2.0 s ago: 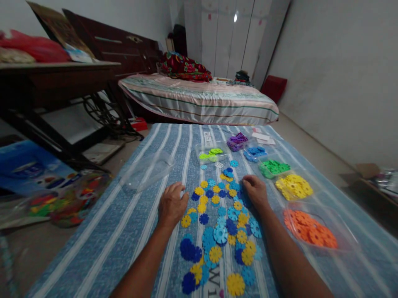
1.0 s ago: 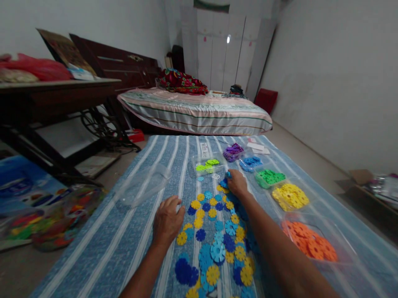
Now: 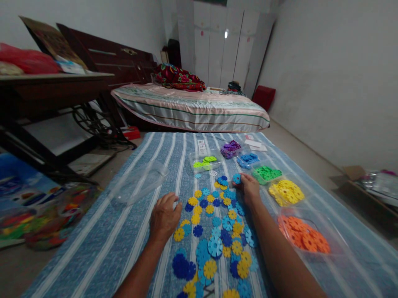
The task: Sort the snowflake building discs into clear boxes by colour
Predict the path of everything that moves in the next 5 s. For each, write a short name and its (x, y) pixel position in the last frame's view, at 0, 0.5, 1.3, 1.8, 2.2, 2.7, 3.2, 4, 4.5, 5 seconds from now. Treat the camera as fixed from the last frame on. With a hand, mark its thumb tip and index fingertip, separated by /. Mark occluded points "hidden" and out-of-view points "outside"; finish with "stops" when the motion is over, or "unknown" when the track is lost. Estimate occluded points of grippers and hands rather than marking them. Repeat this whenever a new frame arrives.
clear plastic box: (139, 185) (139, 185) (139, 185) (139, 185) (139, 185) (140, 183) (164, 173) (173, 175) (177, 173) (187, 172)
large light blue snowflake disc: (236, 178) (233, 186) (235, 188) (235, 190) (234, 191) (232, 192) stops
left hand: (179, 202)/(179, 201) (180, 202)/(180, 200) (181, 202)/(182, 200) (181, 203)/(181, 200) (181, 204)/(181, 201) (156, 196)/(148, 181) (164, 188)/(162, 177) (173, 188)/(172, 189) (180, 183)/(179, 184) (179, 184)/(177, 175)
right hand: (240, 174)/(238, 174) (237, 182)/(236, 181) (239, 182)/(239, 182) (238, 183)/(238, 182) (236, 184)/(236, 183) (235, 185)/(233, 184) stops

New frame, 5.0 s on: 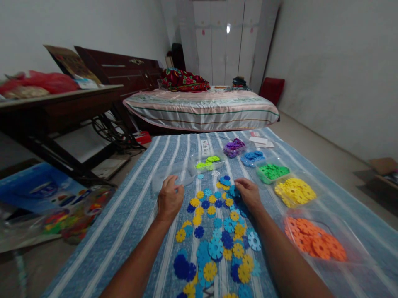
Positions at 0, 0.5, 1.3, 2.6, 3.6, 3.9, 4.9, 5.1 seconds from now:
large light blue snowflake disc: (232, 190) (231, 189) (233, 191) (234, 189) (194, 171) (176, 178) stops
left hand: (181, 185)/(179, 177) (181, 194)/(182, 191) (184, 201)/(186, 203) (233, 194)/(233, 196) (192, 170)/(191, 174) (198, 174)/(200, 176) (223, 184)/(222, 185) (223, 184)/(221, 185)

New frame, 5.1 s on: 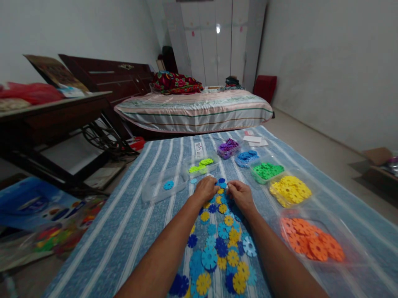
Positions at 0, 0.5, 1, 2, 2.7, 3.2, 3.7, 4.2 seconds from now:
left hand: (218, 188)/(215, 189) (219, 189)/(219, 189) (217, 190)/(216, 190) (211, 194)/(216, 193) (210, 199)/(212, 195) (212, 199)/(212, 197) (215, 202)/(218, 201) (207, 189)/(210, 192)

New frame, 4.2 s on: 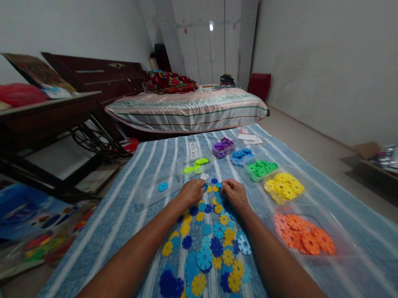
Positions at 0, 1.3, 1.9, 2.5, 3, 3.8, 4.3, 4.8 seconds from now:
left hand: (202, 190)/(205, 192) (192, 198)/(196, 195) (195, 206)/(194, 204) (186, 205)/(185, 208) (176, 204)/(178, 209) (186, 206)/(185, 202) (188, 207)/(187, 206) (181, 204)/(182, 208)

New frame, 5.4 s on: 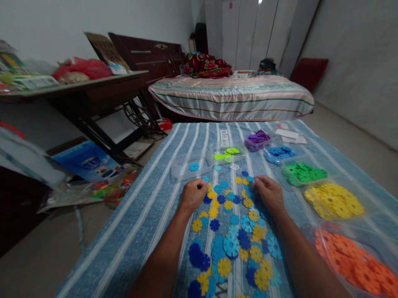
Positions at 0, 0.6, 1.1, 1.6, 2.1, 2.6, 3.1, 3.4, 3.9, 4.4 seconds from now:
yellow snowflake disc: hidden hidden hidden hidden (213, 195) (213, 195) (216, 194) (218, 193) (335, 194) hidden
left hand: (207, 186)/(207, 191) (210, 189)/(207, 192) (213, 192)/(210, 193) (213, 193)/(210, 194) (212, 187)/(209, 194) (212, 187)/(211, 195) (215, 189)/(213, 195) (216, 189)/(214, 197) (217, 196)/(215, 199) (217, 194)/(214, 200)
right hand: (255, 179)/(253, 182) (255, 176)/(252, 179) (255, 176)/(251, 179) (255, 177)/(251, 179) (256, 178)/(253, 181) (243, 182)/(241, 182) (219, 195)/(218, 190) (222, 195)/(222, 197) (321, 187)/(322, 186) (233, 206)/(229, 202)

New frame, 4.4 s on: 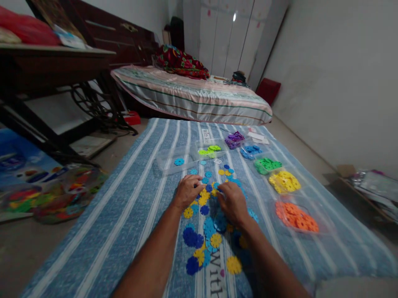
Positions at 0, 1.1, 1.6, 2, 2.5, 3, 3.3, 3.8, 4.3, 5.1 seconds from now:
yellow snowflake disc: (205, 193) (204, 190) (241, 176) (273, 184) hidden hidden hidden hidden hidden hidden
yellow snowflake disc: hidden hidden (206, 196) (206, 196) (206, 193) (222, 188) (285, 178) hidden hidden hidden
yellow snowflake disc: hidden hidden hidden hidden hidden hidden (241, 209) (241, 209) (241, 213) (293, 184)
right hand: (219, 193)/(216, 190) (208, 192)/(207, 192) (245, 177)/(244, 178) (267, 180)/(265, 179) (209, 193)/(209, 192) (225, 188)/(224, 192) (276, 173)/(276, 175) (243, 211)/(239, 208) (244, 212)/(241, 211) (284, 179)/(281, 178)

